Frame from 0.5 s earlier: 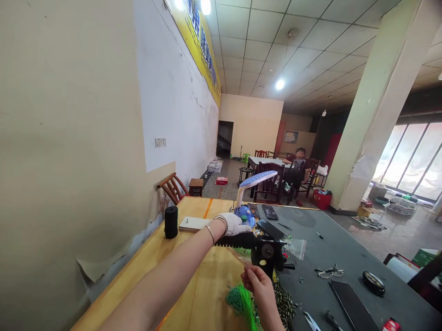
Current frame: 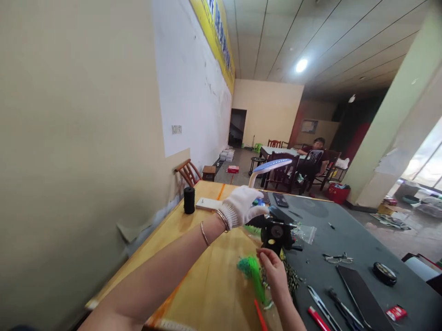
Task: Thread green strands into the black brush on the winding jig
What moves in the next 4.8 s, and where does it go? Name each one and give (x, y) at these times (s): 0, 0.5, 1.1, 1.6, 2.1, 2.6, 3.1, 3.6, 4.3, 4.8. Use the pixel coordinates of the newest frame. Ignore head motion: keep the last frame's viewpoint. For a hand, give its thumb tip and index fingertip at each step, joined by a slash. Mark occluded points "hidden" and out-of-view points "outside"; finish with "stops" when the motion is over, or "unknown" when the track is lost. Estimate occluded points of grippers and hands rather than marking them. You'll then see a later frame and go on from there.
thin line with green strand: (257, 246) hidden hidden outside outside outside outside (247, 313) (250, 306) (259, 254)
right hand: (259, 252)/(258, 254) (239, 311)/(237, 310) outside outside outside outside outside (256, 319)/(248, 325) (256, 303)/(252, 305) (263, 250)/(259, 252)

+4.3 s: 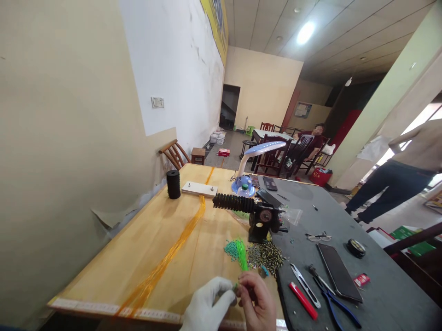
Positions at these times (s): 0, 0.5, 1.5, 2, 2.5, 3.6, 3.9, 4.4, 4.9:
thin line with green strand: (236, 289) (247, 239) (244, 211) (244, 210) hidden hidden hidden hidden hidden
left hand: (231, 289)/(234, 297) (247, 243)/(245, 249) (245, 215)/(246, 216) (245, 213)/(246, 215) (242, 208)/(245, 213) (245, 212)/(245, 217) (245, 213)/(244, 217) (243, 213)/(242, 219) (242, 205)/(243, 206)
right hand: (242, 286)/(238, 287) (251, 235)/(248, 237) (247, 207)/(244, 209) (246, 205)/(244, 207) (245, 204)/(243, 206) (245, 206)/(244, 206) (244, 205)/(243, 207) (246, 205)/(243, 207) (245, 209)/(244, 207)

